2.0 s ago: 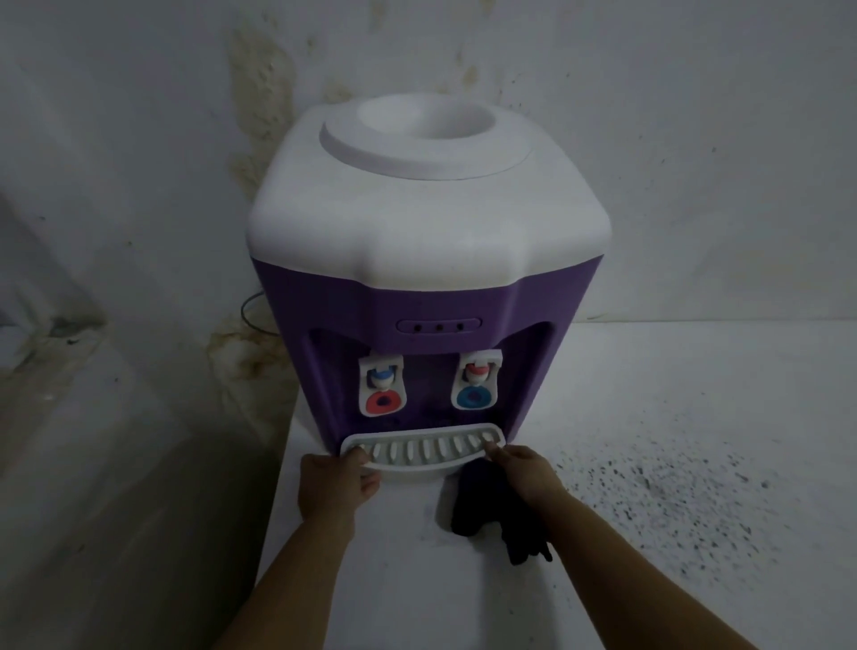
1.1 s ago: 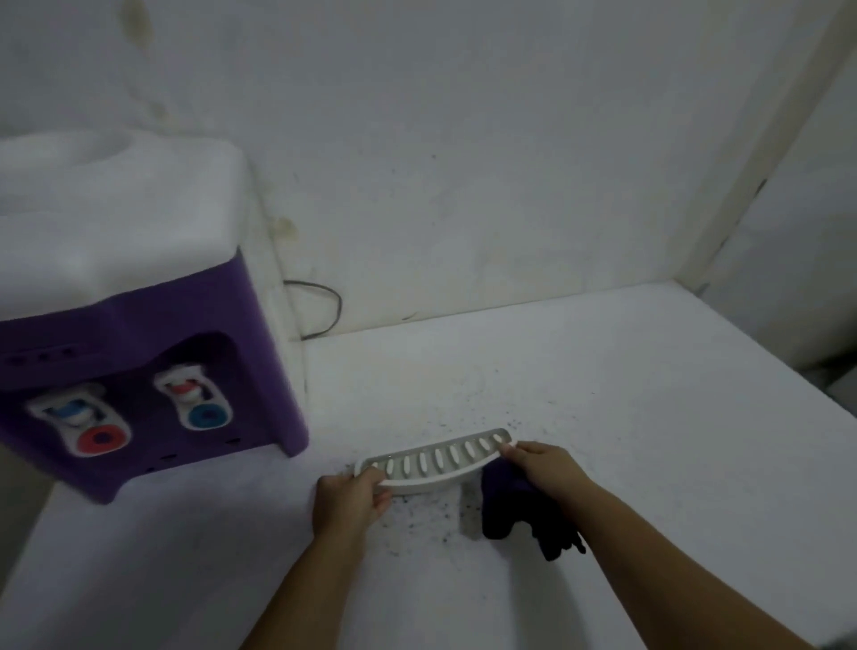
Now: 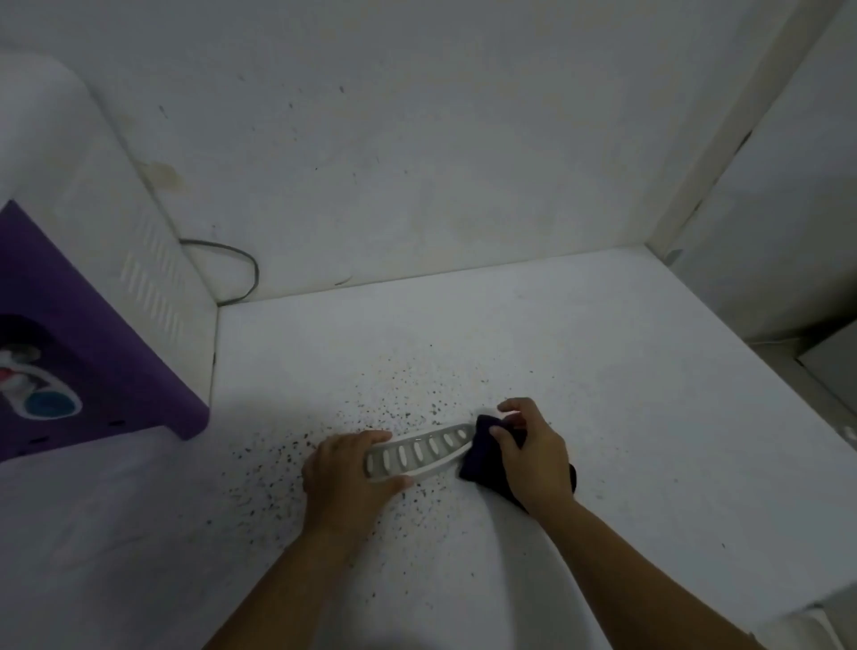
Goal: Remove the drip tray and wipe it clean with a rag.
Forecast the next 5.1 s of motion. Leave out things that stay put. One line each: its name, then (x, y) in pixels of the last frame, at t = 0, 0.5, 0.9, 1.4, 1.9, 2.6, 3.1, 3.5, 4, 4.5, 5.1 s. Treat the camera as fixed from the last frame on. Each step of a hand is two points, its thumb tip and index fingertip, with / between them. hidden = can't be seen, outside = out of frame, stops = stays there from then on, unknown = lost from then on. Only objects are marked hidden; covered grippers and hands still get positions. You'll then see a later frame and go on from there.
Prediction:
dark purple rag: (503, 464) (497, 472) (494, 474) (472, 464) (479, 469) (480, 477) (468, 483) (466, 476) (454, 486) (461, 486) (439, 486)
right hand: (497, 426)/(493, 415) (480, 443)/(471, 435) (474, 423)/(479, 421) (468, 433)/(468, 424) (469, 420)/(465, 424) (475, 424)/(470, 430) (460, 424)/(460, 431) (459, 422)/(459, 427) (441, 430)/(442, 431) (444, 431)/(448, 434) (425, 426)/(430, 433)

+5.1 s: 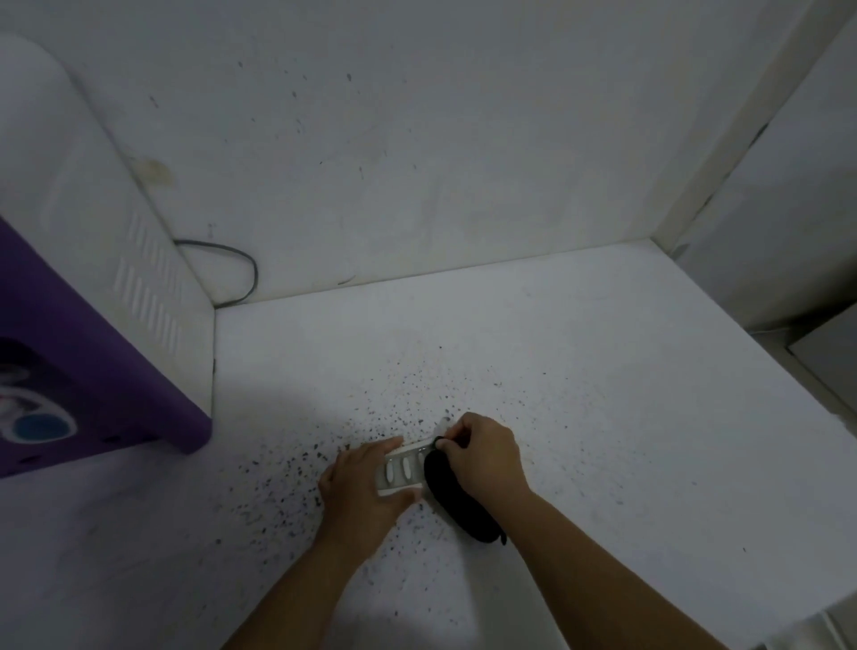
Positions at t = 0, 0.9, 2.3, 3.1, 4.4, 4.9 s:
dark purple rag: (458, 499) (465, 504) (442, 479) (441, 490) (436, 507) (447, 493)
left hand: (421, 489)/(401, 435) (422, 490)/(399, 443) (418, 486)/(399, 438) (417, 493)/(400, 445) (403, 496)/(389, 454) (406, 494)/(387, 460)
right hand: (440, 435)/(446, 443) (442, 482)/(449, 451) (418, 473)/(428, 449) (434, 447)/(426, 443) (420, 457)/(414, 454) (407, 444)/(408, 447)

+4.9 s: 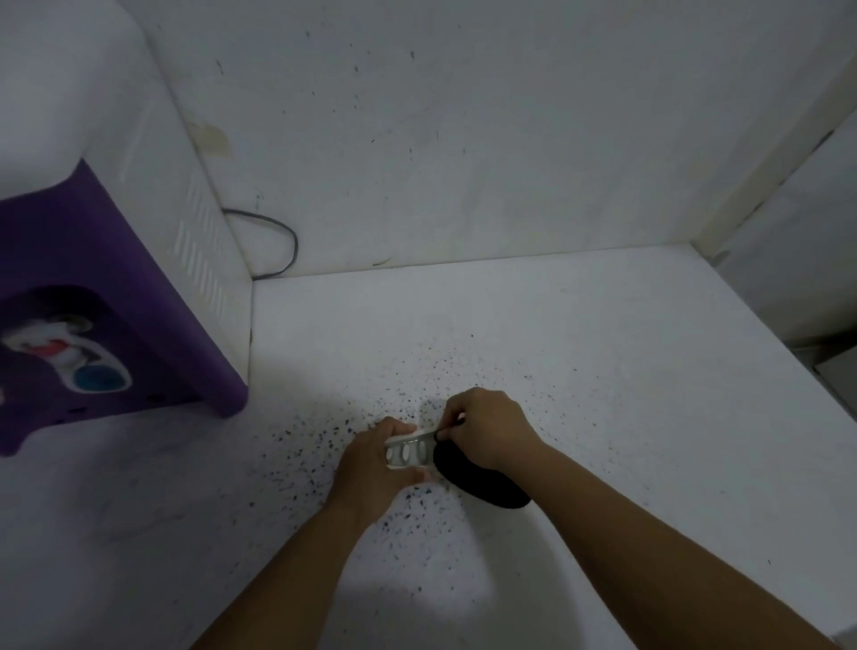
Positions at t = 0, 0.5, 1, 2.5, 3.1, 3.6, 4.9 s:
white slotted drip tray: (434, 446) (443, 445) (444, 442) (445, 446) (446, 444) (449, 440) (448, 435)
dark purple rag: (477, 478) (453, 494) (447, 483) (442, 487) (419, 454) (439, 476) (424, 470)
left hand: (435, 476)/(417, 442) (402, 484)/(404, 437) (407, 484)/(407, 435) (389, 457)/(391, 430) (386, 452)/(390, 433) (377, 446)/(389, 432) (377, 417)/(384, 435)
right hand: (440, 427)/(440, 431) (429, 442)/(430, 441) (430, 430)/(432, 429) (416, 438)/(421, 433) (417, 448)/(411, 436) (412, 438)/(412, 431) (397, 425)/(405, 427)

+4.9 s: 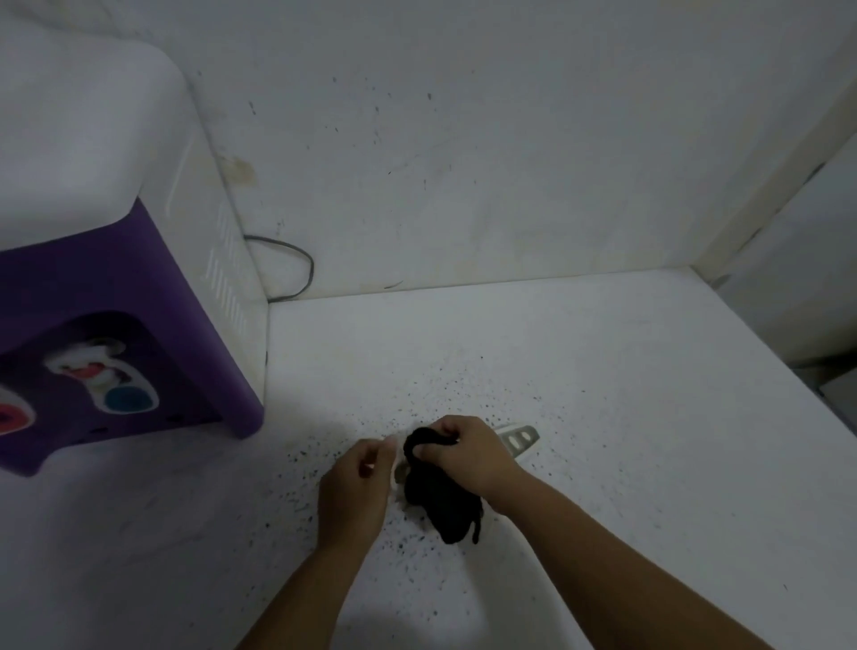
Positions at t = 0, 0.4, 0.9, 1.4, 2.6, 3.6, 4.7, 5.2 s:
dark purple rag: (441, 490) (370, 497) (381, 474) (405, 479) (413, 512) (428, 511) (444, 482) (450, 493)
left hand: (394, 437)/(400, 456) (382, 443)/(361, 433) (402, 469)/(398, 457) (411, 462)/(407, 470) (422, 445)/(411, 462) (437, 447)/(424, 457) (442, 443)/(442, 450) (459, 429)/(447, 449)
right hand: (414, 446)/(421, 447) (453, 464)/(439, 423) (453, 487)/(442, 434) (451, 488)/(442, 434) (449, 484)/(442, 431) (473, 482)/(466, 424) stops

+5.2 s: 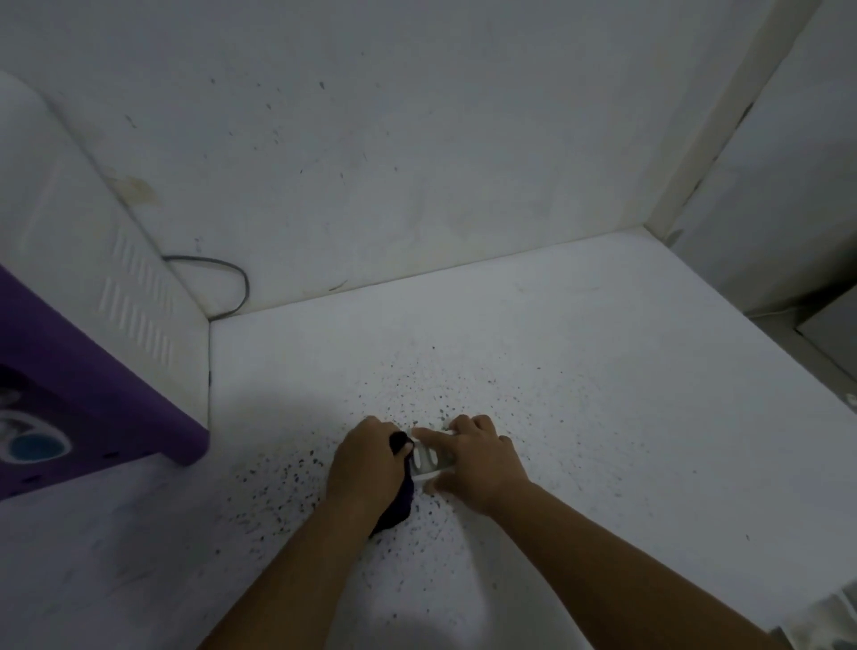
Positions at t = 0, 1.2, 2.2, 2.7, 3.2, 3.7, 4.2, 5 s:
white slotted drip tray: (416, 458) (412, 455) (411, 460) (413, 463) (412, 463) (412, 462) (415, 462) (434, 458)
dark purple rag: (400, 492) (426, 461) (438, 492) (454, 479) (461, 478) (463, 470) (454, 475) (512, 469)
left hand: (404, 425)/(394, 447) (424, 442)/(426, 440) (444, 441)/(442, 444) (453, 428)/(454, 432) (463, 418)/(453, 432) (474, 410)/(463, 426) (466, 412)/(461, 421) (429, 479)/(414, 421)
right hand: (427, 480)/(416, 421) (450, 477)/(444, 424) (460, 476)/(445, 421) (466, 473)/(464, 427) (470, 466)/(463, 424) (472, 458)/(469, 430) (484, 457)/(466, 424) (483, 442)/(494, 426)

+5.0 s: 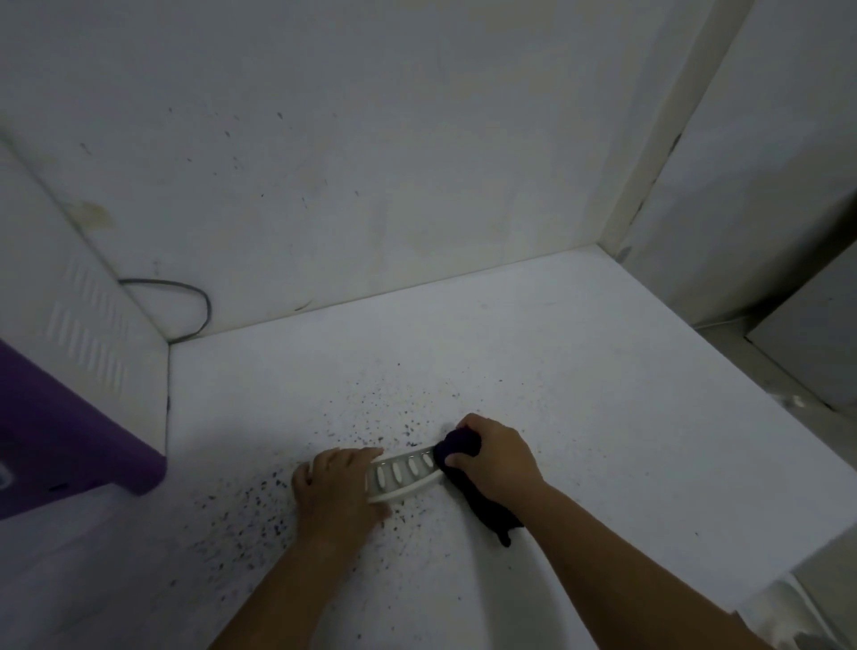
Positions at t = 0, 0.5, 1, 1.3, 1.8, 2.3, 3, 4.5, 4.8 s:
white slotted drip tray: (398, 473) (370, 474) (360, 464) (348, 455) (326, 431) (352, 432) (360, 436) (358, 440) (362, 433)
dark purple rag: (471, 480) (432, 473) (439, 478) (439, 489) (439, 495) (442, 502) stops
left hand: (393, 494)/(378, 437) (358, 491)/(309, 421) (365, 465)/(343, 474) (368, 458)/(355, 453) (345, 436)/(321, 426) (373, 441)/(335, 428) (381, 441)/(339, 432) (378, 448)/(339, 438) (382, 443)/(346, 431)
right hand: (445, 455)/(455, 439) (418, 486)/(413, 443) (416, 479)/(415, 440) (413, 471)/(415, 428) (427, 450)/(436, 433) (480, 470)/(479, 471) (443, 458)/(437, 455) (444, 459)/(433, 462) (445, 458)/(433, 465)

